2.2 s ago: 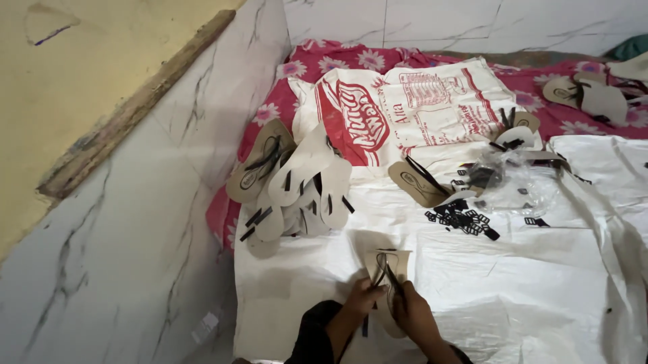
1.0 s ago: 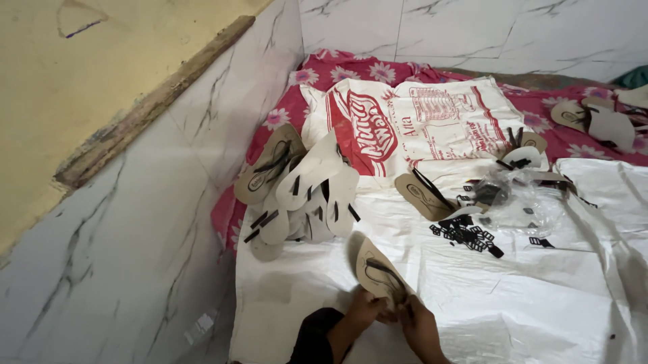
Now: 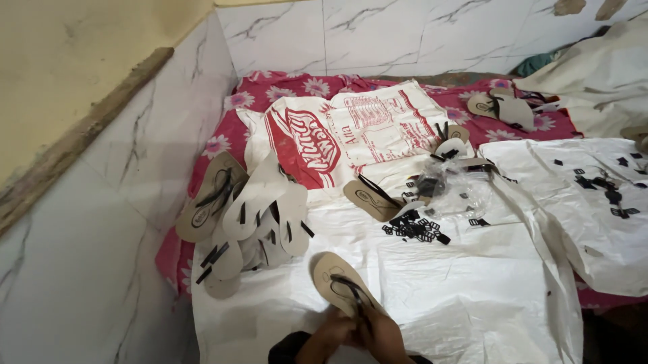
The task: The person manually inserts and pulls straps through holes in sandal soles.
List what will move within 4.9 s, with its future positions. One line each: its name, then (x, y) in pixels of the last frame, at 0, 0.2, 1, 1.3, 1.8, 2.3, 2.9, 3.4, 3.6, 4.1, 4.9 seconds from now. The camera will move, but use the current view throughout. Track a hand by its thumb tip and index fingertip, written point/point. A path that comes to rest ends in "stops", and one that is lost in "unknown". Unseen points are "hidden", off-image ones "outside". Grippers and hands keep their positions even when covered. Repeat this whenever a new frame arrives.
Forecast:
tan sandal with black straps: (346, 288) (343, 287) (353, 283) (357, 275) (240, 149) (257, 180) (271, 208) (275, 199) (276, 203) (270, 217) (270, 217)
tan sandal with black straps: (375, 199) (375, 199) (375, 199) (375, 199) (375, 199) (375, 199) (375, 199) (375, 199) (375, 199) (375, 199) (358, 248)
left hand: (358, 324)/(362, 312) (355, 325)/(361, 313) (360, 310)/(360, 314) (356, 299)/(352, 296) (216, 188)/(208, 167) (258, 210)/(244, 190) (278, 221)/(269, 201) (263, 209)/(242, 194) (264, 213)/(242, 198) (276, 217)/(255, 194) (363, 265)/(343, 239)
right hand: (361, 318)/(362, 302) (359, 326)/(360, 311) (380, 303)/(374, 311) (384, 294)/(378, 287) (385, 297)/(383, 287) (379, 306)/(377, 292) (375, 312)/(373, 299) (373, 315)/(372, 301) (371, 314)/(368, 301) (393, 271)/(392, 258) (370, 248)/(365, 244)

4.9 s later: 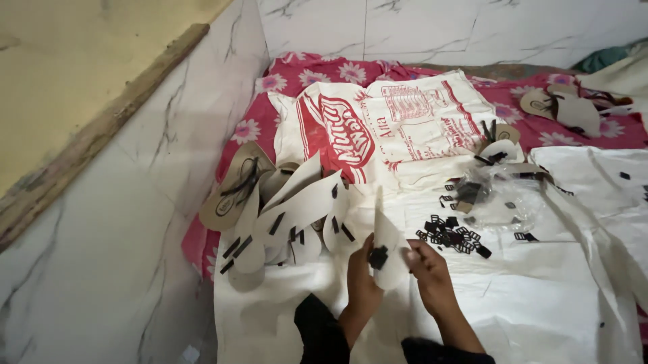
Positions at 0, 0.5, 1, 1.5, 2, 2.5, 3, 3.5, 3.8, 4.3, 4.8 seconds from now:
tan sandal with black straps: (388, 246) (390, 305) (385, 294) (387, 296) (379, 288) (396, 290) (393, 288) (389, 294) (388, 291) (390, 296) (386, 296)
left hand: (392, 266)/(374, 237) (379, 289)/(380, 292) (385, 293)/(369, 276) (370, 286)/(368, 282) (380, 288)/(370, 289) (389, 305)/(393, 290) (404, 321)/(405, 295) (395, 310)/(396, 313) (393, 307)/(393, 305) (388, 305)/(384, 290) (383, 301)/(382, 286)
right hand: (402, 251)/(397, 245) (389, 305)/(383, 305) (377, 312)/(379, 295) (378, 321)/(383, 288) (389, 317)/(381, 306) (412, 291)/(413, 298) (404, 296)/(409, 300) (406, 297)/(411, 297) (400, 304)/(404, 298) (408, 304)/(407, 295) (403, 298)/(402, 294)

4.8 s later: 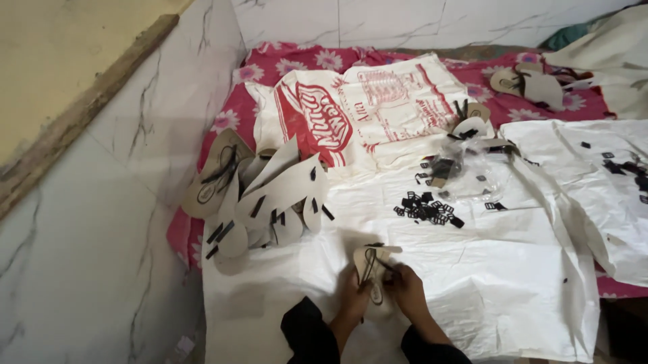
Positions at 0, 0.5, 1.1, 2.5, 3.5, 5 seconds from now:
tan sandal with black straps: (375, 278) (374, 278) (383, 271) (360, 261) (364, 258) (372, 245)
left hand: (371, 282)/(371, 268) (378, 284)/(379, 276) (379, 281)/(381, 271) (355, 266)/(361, 270) (374, 278)/(379, 279) (372, 274)/(374, 275)
right hand: (390, 277)/(389, 272) (384, 289)/(390, 263) (390, 281)/(391, 273) (372, 303)/(368, 301) (376, 287)/(381, 282) (382, 281)/(386, 282)

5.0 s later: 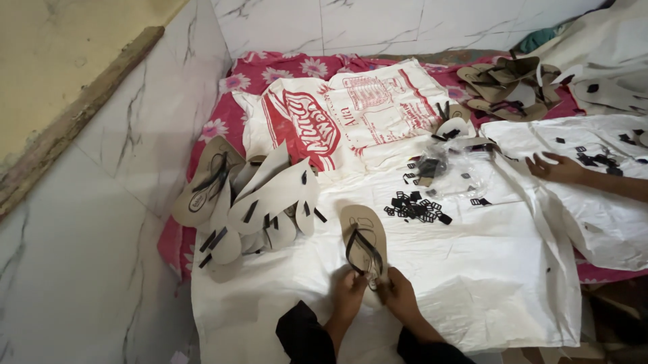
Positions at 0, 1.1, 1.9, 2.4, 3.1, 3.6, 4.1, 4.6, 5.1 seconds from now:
tan sandal with black straps: (364, 246) (247, 187) (242, 191) stops
tan sandal with black straps: (453, 123) (453, 123) (453, 123) (453, 123) (455, 110) (422, 128) (385, 322) (362, 295) (373, 287)
left hand: (366, 274)/(368, 275) (264, 207)/(242, 190) (354, 290)/(348, 260) (354, 288)/(348, 267) (350, 283)/(345, 284) (356, 276)/(347, 265) (387, 296)/(372, 273) (356, 280)/(345, 275) (369, 292)/(358, 275)
right hand: (376, 280)/(380, 280) (388, 269)/(379, 272) (381, 284)/(375, 282) (424, 185)/(424, 182) (454, 125)/(459, 124) (469, 135)/(467, 132) (399, 259)/(398, 256) (363, 322)/(364, 299) (386, 290)/(383, 288)

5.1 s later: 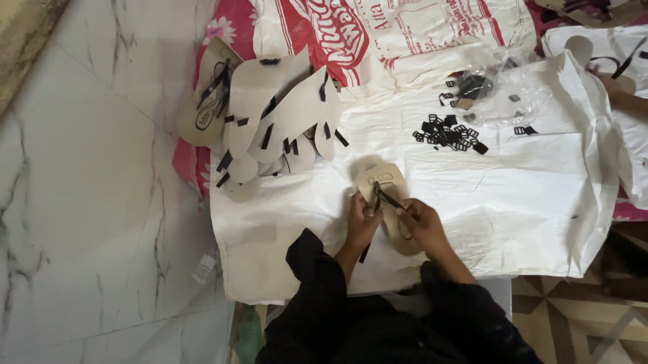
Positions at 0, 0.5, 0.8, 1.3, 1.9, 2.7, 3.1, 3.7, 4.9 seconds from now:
tan sandal with black straps: (388, 205) (391, 198) (385, 191) (386, 198) (382, 202) (387, 209) (383, 209) stops
left hand: (382, 210)/(372, 194) (379, 212)/(386, 213) (381, 208)/(388, 217) (384, 208)/(374, 195) (389, 218)/(383, 214) (390, 224)/(389, 218) (389, 224)/(385, 218) (389, 223)/(385, 219) (386, 224)/(388, 223)
right hand: (400, 209)/(398, 207) (410, 205)/(414, 191) (408, 204)/(418, 181) (404, 203)/(401, 208) (406, 206)/(409, 208) (411, 215)/(416, 200) (409, 213)/(410, 202) (407, 219)/(405, 207) (390, 226)/(400, 218)

